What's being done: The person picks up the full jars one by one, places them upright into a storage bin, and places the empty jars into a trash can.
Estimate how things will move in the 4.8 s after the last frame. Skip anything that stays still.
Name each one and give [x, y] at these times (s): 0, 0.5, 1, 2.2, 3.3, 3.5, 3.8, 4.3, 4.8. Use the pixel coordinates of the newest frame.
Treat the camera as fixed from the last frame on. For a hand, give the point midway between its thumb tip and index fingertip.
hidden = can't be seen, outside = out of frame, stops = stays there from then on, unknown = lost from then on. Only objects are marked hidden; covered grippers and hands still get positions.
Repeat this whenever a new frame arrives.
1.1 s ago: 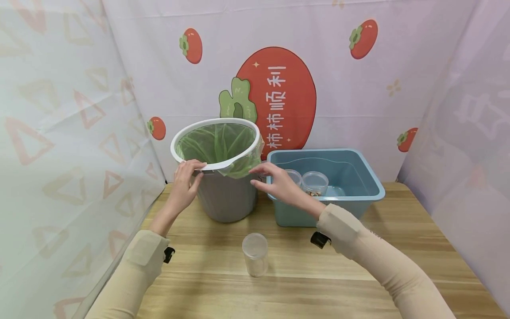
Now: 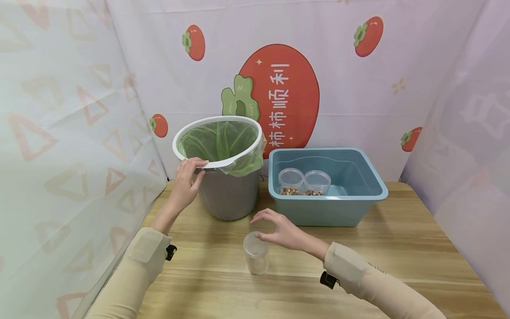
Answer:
empty clear plastic jar with lid: [256, 253] [256, 253] [257, 254] [260, 245] [267, 200] [268, 190] [270, 172] [264, 148] [252, 125]
right hand: [253, 231] [253, 244] [252, 249] [256, 236] [270, 189] [273, 178] [278, 159] [277, 130] [264, 107]

